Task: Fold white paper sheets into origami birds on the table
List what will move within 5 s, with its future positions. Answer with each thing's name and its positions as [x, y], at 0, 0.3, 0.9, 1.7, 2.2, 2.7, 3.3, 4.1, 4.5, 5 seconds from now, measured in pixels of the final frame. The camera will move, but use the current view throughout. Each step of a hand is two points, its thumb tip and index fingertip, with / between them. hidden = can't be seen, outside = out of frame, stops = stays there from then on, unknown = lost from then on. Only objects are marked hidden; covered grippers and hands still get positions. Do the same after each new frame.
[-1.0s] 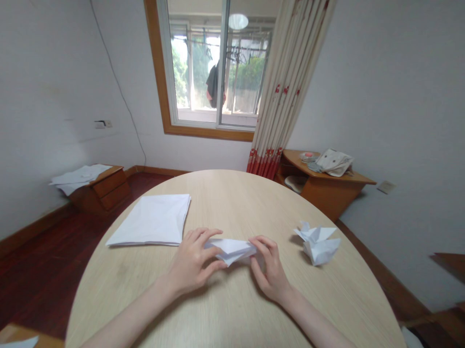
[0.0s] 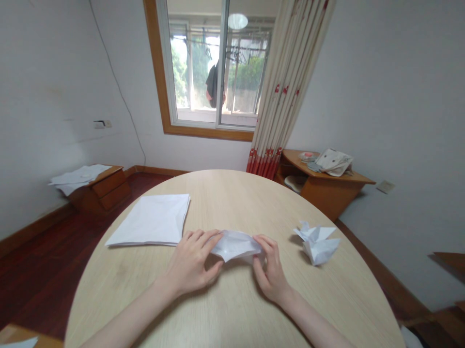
folded white paper sheet: [235, 247] [233, 250] [234, 248] [233, 247] [238, 247] [238, 254] [235, 258] [232, 256] [232, 257] [230, 260]
left hand: [220, 258]/[226, 235] [213, 260]/[226, 243] [198, 251]/[226, 237] [218, 241]/[225, 240] [227, 260]/[239, 246] [224, 254]/[229, 250] [230, 266]/[224, 232] [222, 262]/[227, 251] [224, 268]/[231, 253] [215, 256]/[227, 246]
right hand: [258, 256]/[254, 238] [257, 260]/[251, 241] [259, 253]/[261, 234] [258, 253]/[251, 245] [256, 257]/[248, 250] [255, 258]/[250, 244] [252, 257]/[250, 241] [244, 256]/[235, 245] [241, 261]/[230, 246] [239, 270]/[230, 255]

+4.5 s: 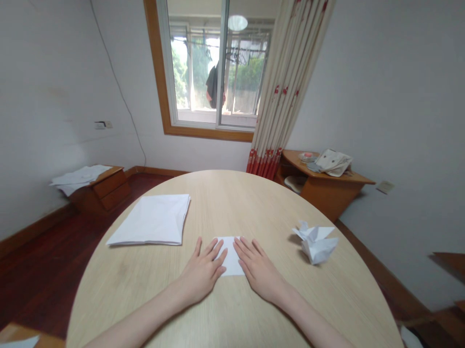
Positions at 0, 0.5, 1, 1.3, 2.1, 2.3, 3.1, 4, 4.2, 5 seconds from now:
folded white paper sheet: [231, 256] [229, 259] [226, 265] [225, 268] [231, 260] [231, 260] [231, 261] [232, 261] [232, 260] [229, 258]
left hand: [223, 267]/[230, 252] [214, 256]/[226, 245] [211, 249]/[213, 246] [214, 251]/[215, 250] [223, 266]/[228, 249] [219, 265]/[231, 248] [224, 273]/[231, 249] [228, 276]/[233, 245] [230, 280]/[235, 244] [229, 277]/[222, 231]
right hand: [240, 260]/[229, 245] [238, 269]/[230, 254] [239, 278]/[231, 274] [233, 277]/[228, 272] [232, 267]/[232, 247] [233, 264]/[234, 246] [235, 282]/[232, 253] [235, 279]/[233, 254] [234, 277]/[232, 255] [243, 265]/[237, 267]

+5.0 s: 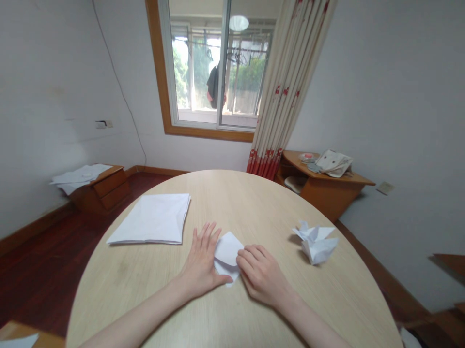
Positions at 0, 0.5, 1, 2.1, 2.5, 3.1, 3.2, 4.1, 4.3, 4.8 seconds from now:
folded white paper sheet: [230, 257] [230, 257] [231, 256] [230, 254] [230, 254] [230, 255] [230, 255] [234, 248] stops
left hand: [229, 277]/[222, 230] [233, 277]/[223, 238] [230, 279]/[226, 243] [227, 280]/[230, 245] [232, 280]/[222, 246] [231, 278]/[220, 245] [230, 278]/[220, 244] [221, 263]/[235, 257] [215, 258]/[232, 259] [213, 257]/[229, 260]
right hand: [243, 265]/[237, 267] [246, 243]/[241, 241] [244, 244]/[238, 239] [239, 255]/[230, 247] [244, 255]/[237, 251] [247, 250]/[241, 251] [247, 250]/[241, 250] [252, 252]/[246, 254] [254, 251]/[246, 249] [255, 257]/[245, 250]

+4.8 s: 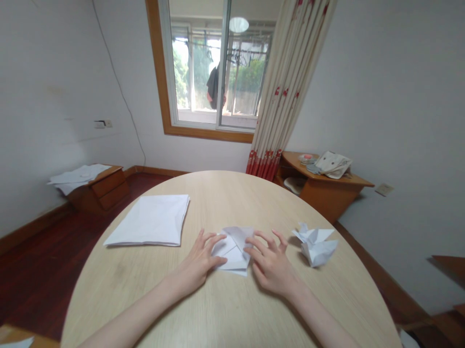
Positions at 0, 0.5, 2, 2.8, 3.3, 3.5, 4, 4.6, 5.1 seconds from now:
left hand: [212, 259]/[228, 263] [214, 261]/[230, 264] [216, 261]/[232, 262] [222, 264]/[233, 263] [224, 265]/[232, 267] [219, 265]/[230, 267] [219, 282]/[230, 265] [222, 261]/[225, 261] [222, 265]/[233, 248]
right hand: [254, 259]/[244, 252] [248, 257]/[251, 260] [243, 255]/[240, 251] [253, 246]/[253, 250] [255, 244]/[251, 235] [256, 243]/[252, 235] [243, 253]/[240, 234] [241, 253]/[236, 240] [248, 258]/[230, 246]

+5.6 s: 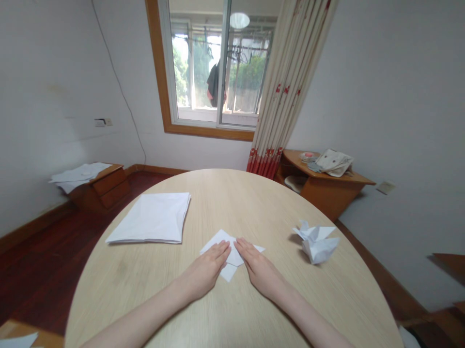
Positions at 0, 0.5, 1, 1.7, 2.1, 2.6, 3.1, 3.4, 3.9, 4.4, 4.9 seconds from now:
left hand: [222, 263]/[233, 249] [227, 269]/[234, 251] [227, 267]/[234, 254] [229, 265]/[231, 265] [230, 261]/[230, 264] [228, 262]/[227, 262] [229, 260]/[228, 262] [226, 262]/[228, 262] [225, 260]/[229, 262] [221, 266]/[236, 265] [235, 278]/[232, 263]
right hand: [249, 259]/[232, 244] [241, 258]/[235, 241] [239, 263]/[231, 245] [237, 267]/[231, 252] [236, 264]/[229, 256] [238, 263]/[232, 260] [239, 259]/[234, 258] [240, 260]/[235, 256] [245, 262]/[237, 247] [249, 265]/[235, 247] [243, 273]/[234, 254]

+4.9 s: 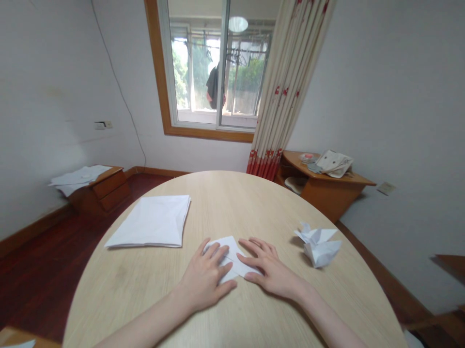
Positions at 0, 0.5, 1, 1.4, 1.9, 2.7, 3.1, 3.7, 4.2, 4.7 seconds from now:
left hand: [236, 283]/[233, 267] [234, 274]/[228, 258] [236, 279]/[229, 258] [225, 269]/[231, 257] [221, 263]/[234, 259] [225, 274]/[230, 263] [229, 273]/[231, 258] [227, 265]/[231, 263] stops
right hand: [244, 277]/[235, 258] [242, 275]/[230, 264] [245, 275]/[232, 269] [251, 273]/[238, 274] [249, 280]/[237, 287] [239, 270]/[237, 276] [238, 267]/[237, 272] [236, 264]/[238, 268] [237, 262]/[239, 266] [238, 262]/[240, 264]

